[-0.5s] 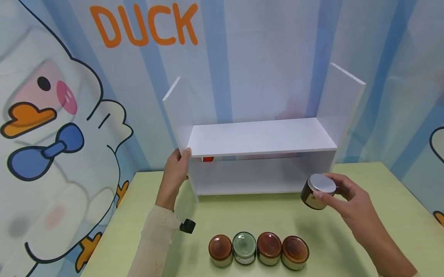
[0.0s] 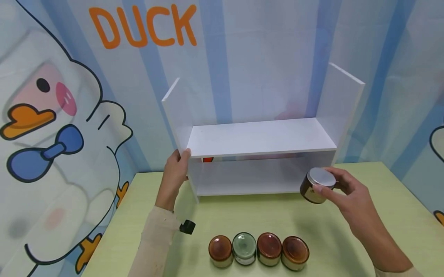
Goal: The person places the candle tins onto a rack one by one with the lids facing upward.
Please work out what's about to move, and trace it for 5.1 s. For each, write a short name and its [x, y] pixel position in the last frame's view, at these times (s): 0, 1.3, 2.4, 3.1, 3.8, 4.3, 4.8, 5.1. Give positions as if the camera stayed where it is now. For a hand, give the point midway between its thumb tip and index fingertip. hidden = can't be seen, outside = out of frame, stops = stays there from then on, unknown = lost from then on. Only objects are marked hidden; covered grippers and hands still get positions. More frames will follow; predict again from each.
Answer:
amber candle jar with silver lid: [317, 185] [316, 169] [317, 155] [316, 148] [313, 146] [312, 142] [310, 138] [312, 137]
right hand: [310, 174] [309, 161] [310, 148] [308, 142] [306, 138] [305, 134] [304, 131] [307, 127]

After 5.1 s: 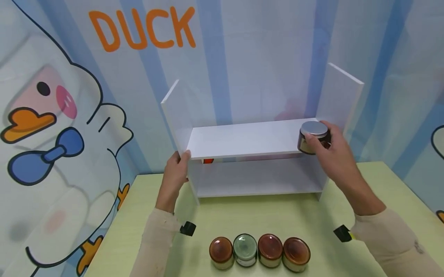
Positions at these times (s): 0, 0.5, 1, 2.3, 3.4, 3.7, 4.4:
amber candle jar with silver lid: [312, 138] [311, 135] [311, 134] [306, 128] stops
right hand: [307, 128] [308, 127] [308, 125] [301, 119] stops

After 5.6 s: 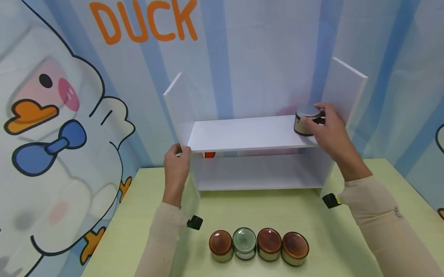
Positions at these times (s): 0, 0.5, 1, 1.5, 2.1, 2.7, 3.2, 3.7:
left hand: [191, 146] [190, 145] [190, 147] [191, 152] [191, 155] stops

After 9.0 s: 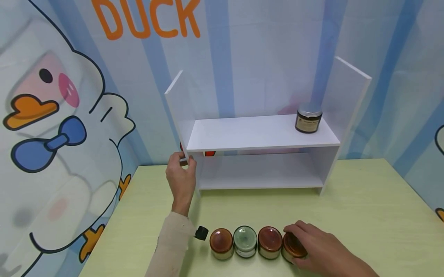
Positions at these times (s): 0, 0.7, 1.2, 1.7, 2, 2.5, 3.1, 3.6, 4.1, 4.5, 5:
right hand: [282, 240] [287, 238] [291, 235] [291, 235] [292, 233] [290, 232] [293, 236] [296, 239] [292, 239] [289, 236] [286, 234]

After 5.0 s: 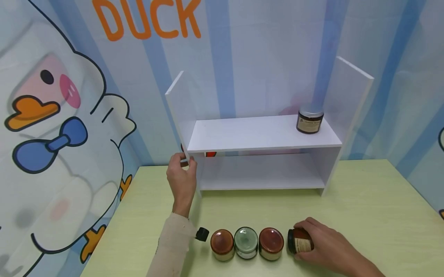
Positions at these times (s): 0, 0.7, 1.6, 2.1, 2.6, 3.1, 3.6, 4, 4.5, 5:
right hand: [288, 235] [286, 235] [283, 228] [282, 225] [285, 224] [286, 226] stops

